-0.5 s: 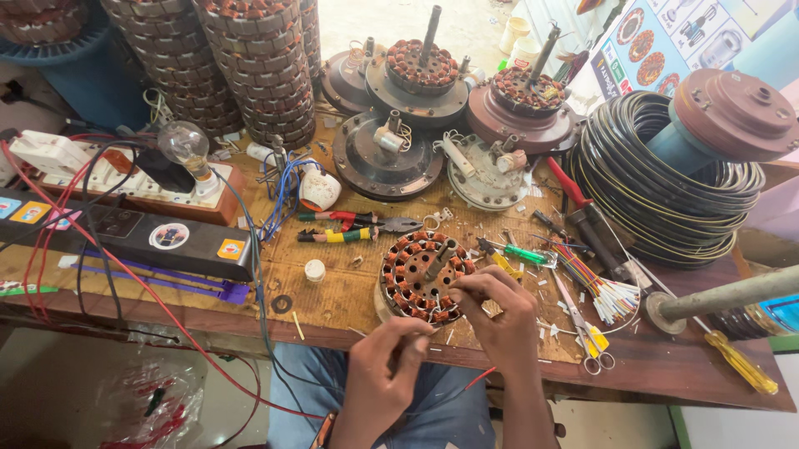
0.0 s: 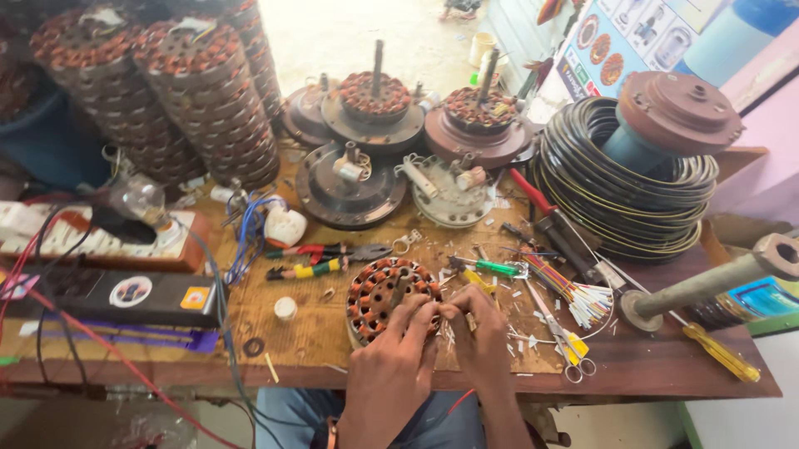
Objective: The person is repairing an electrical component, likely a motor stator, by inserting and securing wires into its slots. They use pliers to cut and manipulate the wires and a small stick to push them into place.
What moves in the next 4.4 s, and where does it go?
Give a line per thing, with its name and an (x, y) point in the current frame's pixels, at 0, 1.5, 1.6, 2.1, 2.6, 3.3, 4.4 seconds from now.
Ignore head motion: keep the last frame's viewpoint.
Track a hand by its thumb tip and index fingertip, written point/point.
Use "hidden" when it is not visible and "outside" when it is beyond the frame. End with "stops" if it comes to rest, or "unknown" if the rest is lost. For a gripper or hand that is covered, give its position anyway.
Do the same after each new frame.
left hand: (435, 343)/(432, 305) (422, 335)/(421, 323) (421, 333)/(420, 321) (417, 328)/(412, 317) (436, 326)/(431, 312) (418, 322)/(413, 304) (427, 324)/(427, 309)
right hand: (444, 304)/(450, 310) (446, 309)/(445, 324) (445, 307)/(445, 323) (444, 304)/(443, 317) (452, 320)/(452, 306) (435, 308)/(438, 310) (441, 307)/(436, 315)

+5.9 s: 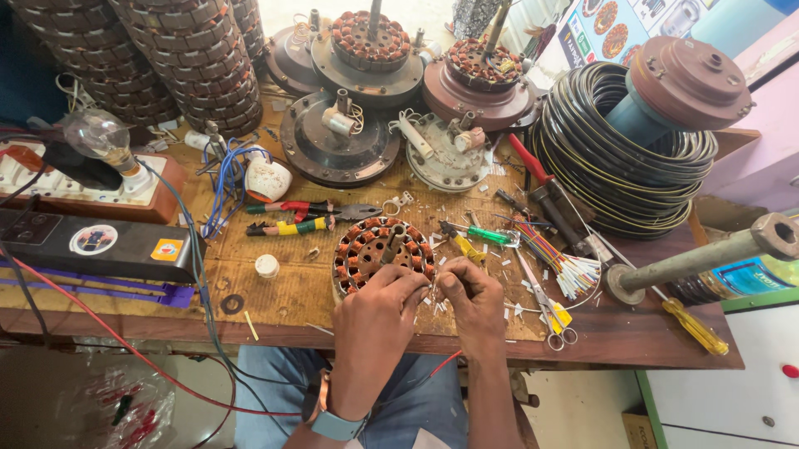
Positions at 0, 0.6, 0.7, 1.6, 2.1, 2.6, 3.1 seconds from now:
right hand: (444, 275)/(440, 283) (481, 255)/(463, 243) (479, 255)/(460, 237) (478, 281)/(473, 278) (449, 288)/(451, 276) (479, 273)/(477, 252) (452, 293)/(452, 281)

